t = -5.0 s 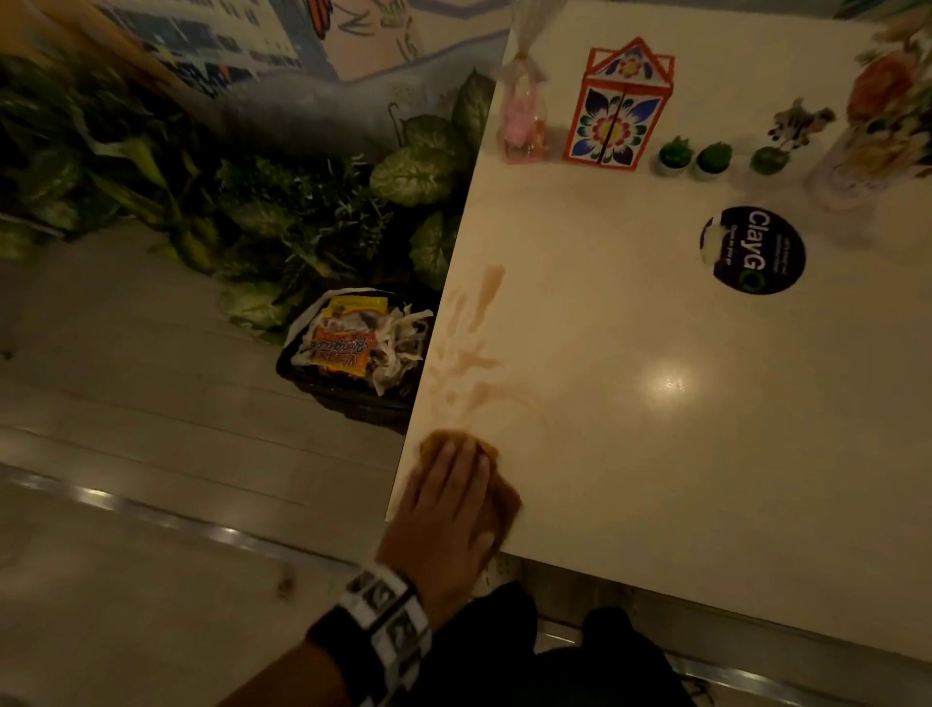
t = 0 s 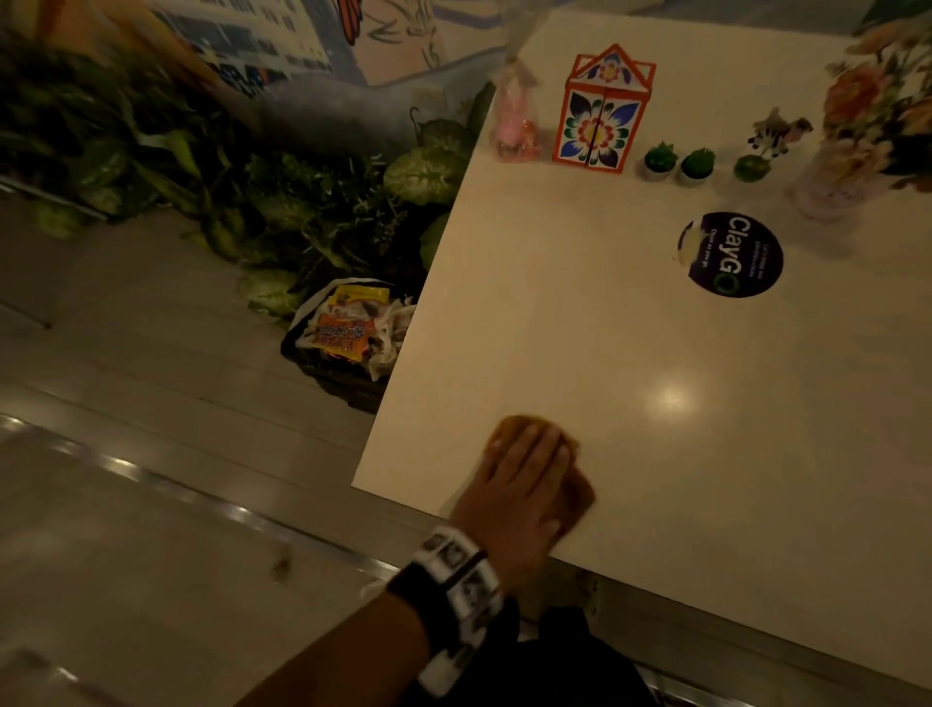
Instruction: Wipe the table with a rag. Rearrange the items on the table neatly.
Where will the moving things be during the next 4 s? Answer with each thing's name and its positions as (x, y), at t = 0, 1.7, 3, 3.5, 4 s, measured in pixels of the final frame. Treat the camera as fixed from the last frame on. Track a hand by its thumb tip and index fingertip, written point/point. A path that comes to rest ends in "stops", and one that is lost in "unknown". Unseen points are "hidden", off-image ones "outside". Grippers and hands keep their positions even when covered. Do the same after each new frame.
vase of peach flowers: (871, 124) (871, 124) (895, 120) outside outside

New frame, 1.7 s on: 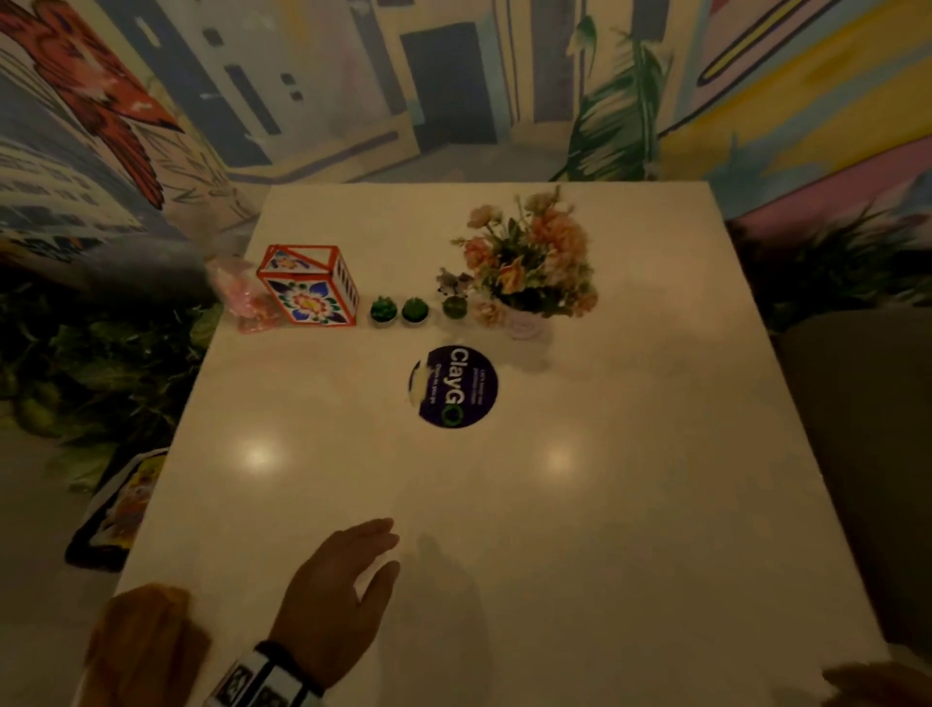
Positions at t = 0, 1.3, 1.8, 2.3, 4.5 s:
vase of peach flowers: (527, 270) (529, 266) (576, 312) (618, 364) (656, 388)

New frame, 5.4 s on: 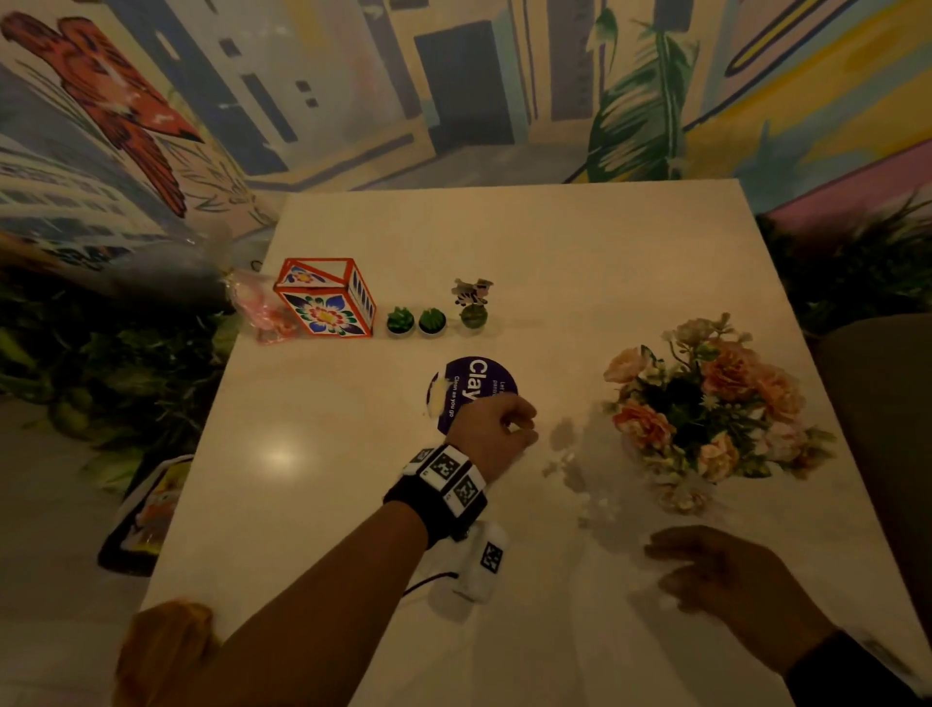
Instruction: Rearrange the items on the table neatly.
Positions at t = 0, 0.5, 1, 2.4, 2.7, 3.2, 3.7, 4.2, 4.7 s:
small zebra figurine on green base: (472, 303) (472, 303) (473, 304) (566, 421) (564, 423) (569, 427) stops
small round potted cactus: (433, 321) (433, 321) (436, 321) (516, 423) (518, 425) stops
left hand: (533, 433)/(533, 417) (428, 347)/(424, 321) (434, 335)/(437, 295) (522, 433)/(519, 390) (523, 433)/(519, 393) (531, 438)/(524, 396) (526, 437)/(522, 395) (440, 411)/(441, 380) unknown
right hand: (667, 588)/(654, 553) (454, 377)/(476, 335) (454, 332)/(478, 300) (544, 428)/(555, 410) (550, 431)/(555, 412) (560, 441)/(579, 415) (563, 442)/(578, 413) (545, 478)/(582, 424) unknown

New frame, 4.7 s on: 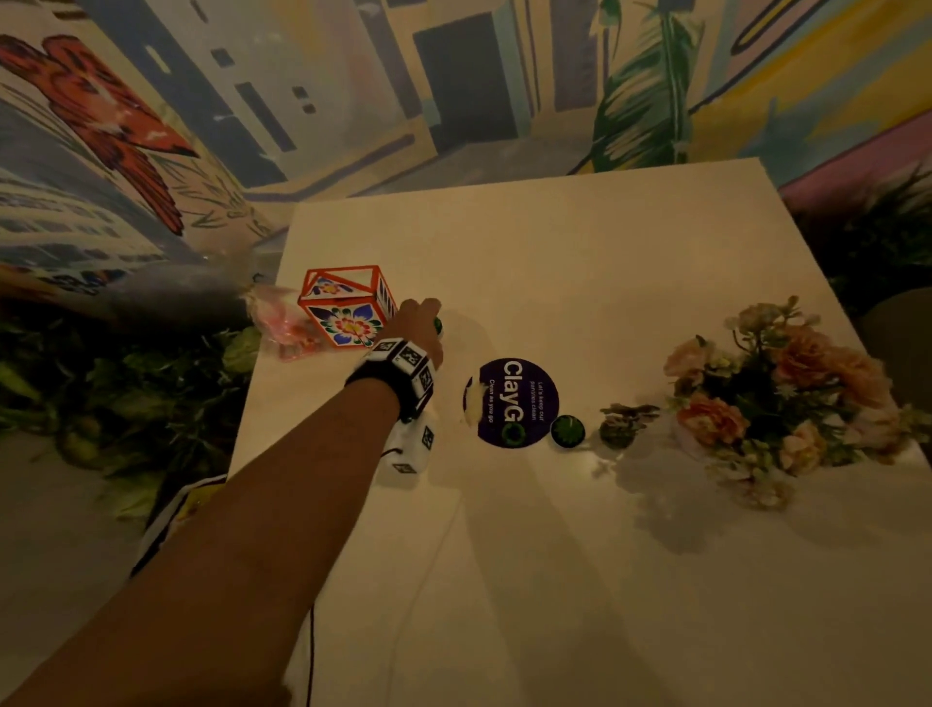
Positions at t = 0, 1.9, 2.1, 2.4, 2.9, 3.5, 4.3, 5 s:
red floral house-shaped box: (347, 306) (347, 306) (347, 306) (347, 306) (350, 307) (411, 393) (428, 411) (433, 411)

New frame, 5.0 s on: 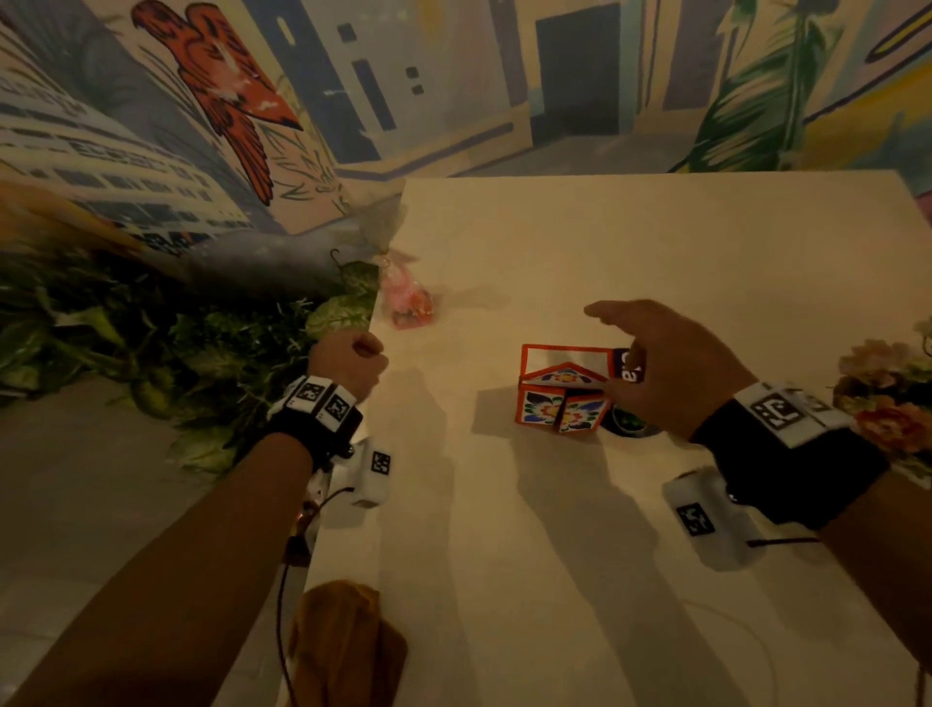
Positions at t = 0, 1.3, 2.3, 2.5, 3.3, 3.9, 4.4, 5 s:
pink gift in clear wrapping: (406, 294) (402, 307) (464, 389) (464, 390) (473, 383) stops
left hand: (384, 360)/(383, 354) (407, 323)/(403, 307) (464, 403)/(447, 368) (483, 410)/(462, 378) (461, 413)/(435, 388) (581, 407)/(601, 309) (567, 398)/(589, 334) (567, 396)/(589, 331)
right hand: (600, 383)/(586, 310) (400, 338)/(390, 323) (507, 495)/(499, 456) (604, 428)/(633, 359) (626, 421)/(633, 341) (632, 428)/(620, 383) (612, 413)/(617, 389) (639, 430)/(634, 381)

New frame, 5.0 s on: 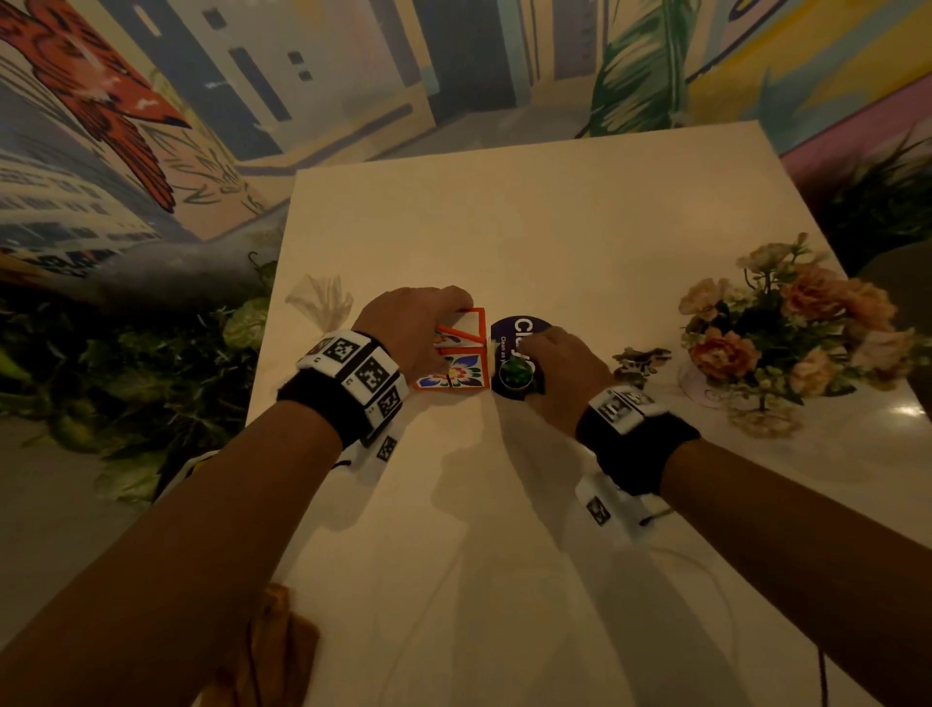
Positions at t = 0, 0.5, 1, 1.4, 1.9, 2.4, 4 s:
vase of peach flowers: (786, 332) (786, 332) (786, 332) (786, 332) (786, 332) (786, 332) (727, 331)
left hand: (448, 368)/(465, 302) (555, 375)/(559, 329) (525, 383)/(525, 356) (540, 364)/(531, 350) (596, 428)/(587, 390) (626, 435)/(619, 389) (728, 416)/(705, 372)
right hand: (524, 392)/(517, 345) (582, 426)/(566, 376) (563, 393)/(554, 363) (553, 380)/(545, 353) (644, 461)/(638, 419) (631, 429)/(632, 362) (739, 433)/(743, 366)

